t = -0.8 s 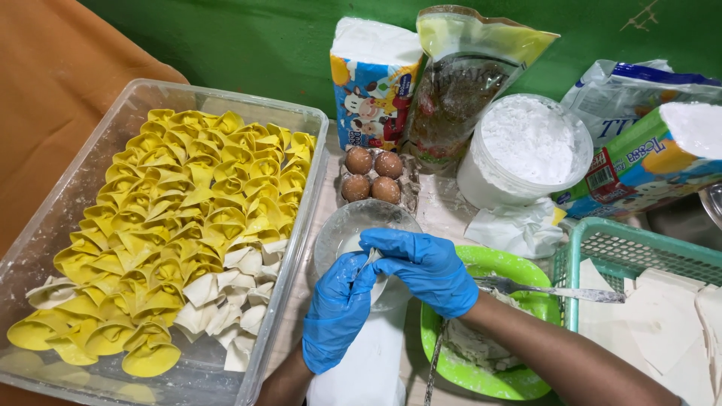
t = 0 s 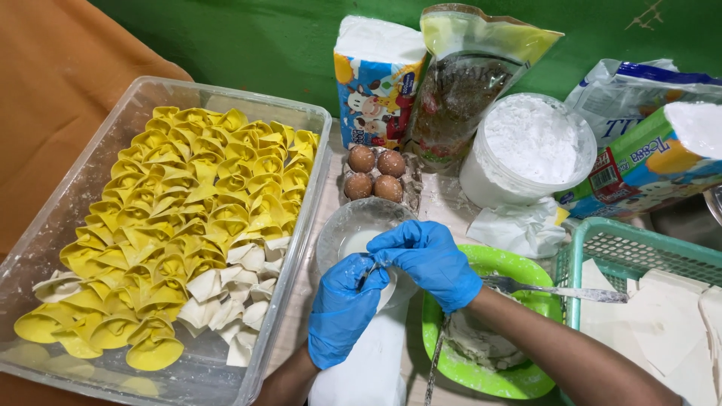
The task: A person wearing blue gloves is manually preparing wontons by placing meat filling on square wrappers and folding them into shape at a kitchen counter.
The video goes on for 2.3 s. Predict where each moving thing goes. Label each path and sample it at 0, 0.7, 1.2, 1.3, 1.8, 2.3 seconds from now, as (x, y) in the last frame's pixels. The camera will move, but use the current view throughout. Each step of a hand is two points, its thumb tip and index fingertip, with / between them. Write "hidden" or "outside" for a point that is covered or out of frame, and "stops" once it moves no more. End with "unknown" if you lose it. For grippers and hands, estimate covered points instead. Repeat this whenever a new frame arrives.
white folded wonton: (373, 266) (390, 250) (229, 325) (186, 373) hidden hidden
left hand: (379, 271)/(389, 268) (392, 328)/(353, 262) outside (140, 403)/(150, 360) (131, 350)/(140, 346) (140, 357)/(143, 341)
right hand: (377, 254)/(373, 242) (397, 229)/(393, 229) (241, 297)/(237, 283) (202, 346)/(194, 337) (203, 311)/(205, 327) (183, 309)/(193, 317)

